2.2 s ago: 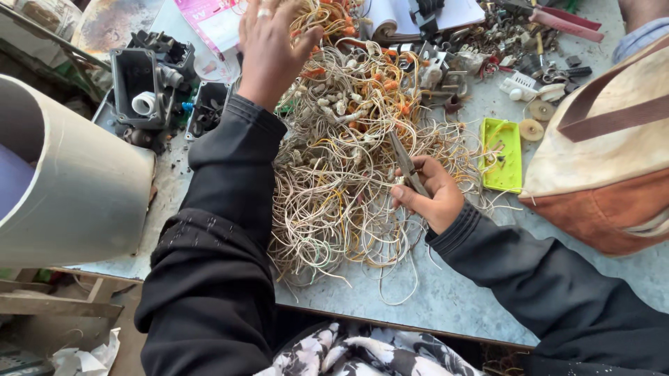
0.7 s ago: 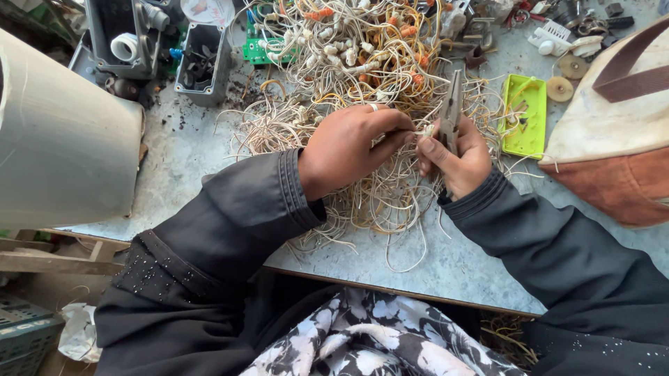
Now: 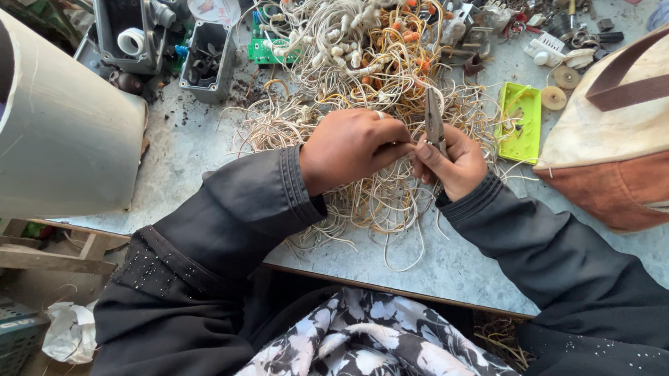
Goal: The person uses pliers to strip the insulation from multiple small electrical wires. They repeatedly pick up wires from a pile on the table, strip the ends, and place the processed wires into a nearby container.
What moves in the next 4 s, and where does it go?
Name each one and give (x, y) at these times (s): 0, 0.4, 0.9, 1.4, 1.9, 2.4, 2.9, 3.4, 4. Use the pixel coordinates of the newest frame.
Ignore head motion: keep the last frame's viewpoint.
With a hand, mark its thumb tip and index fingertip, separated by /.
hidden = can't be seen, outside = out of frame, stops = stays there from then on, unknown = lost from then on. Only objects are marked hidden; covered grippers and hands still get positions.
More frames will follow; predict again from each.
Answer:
metal needle-nose pliers: (435, 132) (429, 134) (426, 132) (422, 129) (419, 129) (420, 131) (421, 131) (434, 124) (421, 133)
short wire with white connector: (415, 145) (417, 146) (410, 144) (411, 143) (409, 144) (410, 145) (411, 145) (415, 138) (400, 93)
left hand: (408, 153)/(400, 143) (406, 152)/(381, 140) (403, 150)/(387, 141) (402, 149)/(393, 139) (400, 148)/(391, 138) (402, 148)/(397, 136) (404, 149)/(401, 136) (402, 143)/(399, 132) (384, 101)/(380, 101)
right hand: (423, 147)/(421, 150) (413, 154)/(415, 151) (410, 154)/(412, 148) (407, 155)/(410, 149) (406, 154)/(409, 146) (405, 153)/(408, 146) (406, 154)/(406, 145) (411, 151)/(419, 135) (441, 173)/(413, 132)

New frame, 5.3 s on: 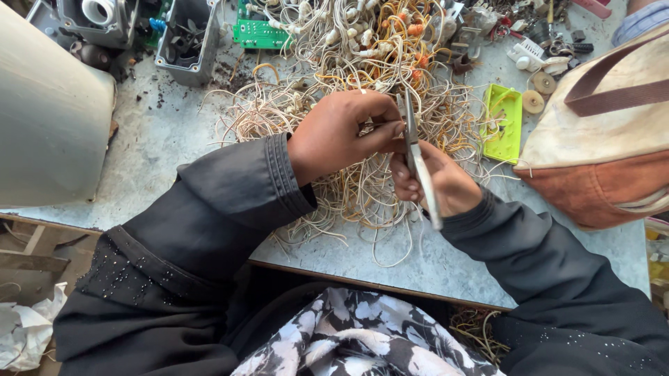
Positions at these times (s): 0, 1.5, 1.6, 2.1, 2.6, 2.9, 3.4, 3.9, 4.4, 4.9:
metal needle-nose pliers: (412, 138) (420, 137) (420, 134) (410, 128) (408, 124) (409, 117) (408, 120) (408, 122) (413, 124) (416, 124)
short wire with white connector: (402, 127) (414, 129) (413, 126) hidden hidden hidden hidden hidden (414, 122) (418, 120)
left hand: (400, 131)/(393, 124) (407, 140)/(392, 136) (408, 130)/(396, 126) (404, 115)/(397, 114) (406, 121)/(391, 124) (404, 121)/(396, 119) (403, 119)/(398, 111) (402, 119)/(398, 113) (406, 128)/(407, 120) (406, 134)/(408, 122)
right hand: (440, 174)/(390, 148) (397, 172)/(404, 146) (400, 172)/(410, 141) (409, 165)/(406, 156) (420, 152)/(409, 149) (429, 142)/(415, 152) (419, 149)/(406, 148) (419, 149)/(401, 149) (427, 147)/(409, 152) (437, 141)/(403, 147)

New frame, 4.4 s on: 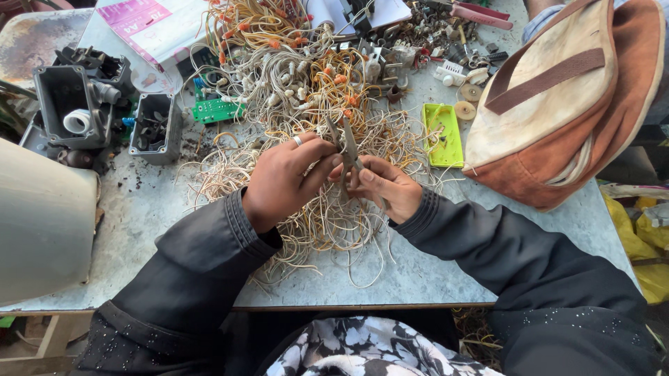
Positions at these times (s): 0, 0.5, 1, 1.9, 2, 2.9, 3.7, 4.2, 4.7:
short wire with white connector: (340, 155) (344, 152) (341, 153) hidden hidden (337, 149) (334, 138) (322, 128) (336, 139)
left hand: (335, 161)/(334, 154) (337, 165)/(336, 155) (337, 165)/(335, 156) (343, 173)/(337, 163) (343, 173)/(338, 164) (332, 158)/(325, 155) (334, 152)/(338, 146) (318, 136)/(326, 121) (325, 149)/(323, 147)
right hand: (366, 171)/(353, 179) (373, 164)/(348, 176) (375, 165)/(362, 187) (372, 169)/(357, 192) (370, 168)/(358, 194) (365, 182)/(345, 187) (360, 179)/(350, 199) (362, 174)/(352, 195) (364, 175)/(351, 185)

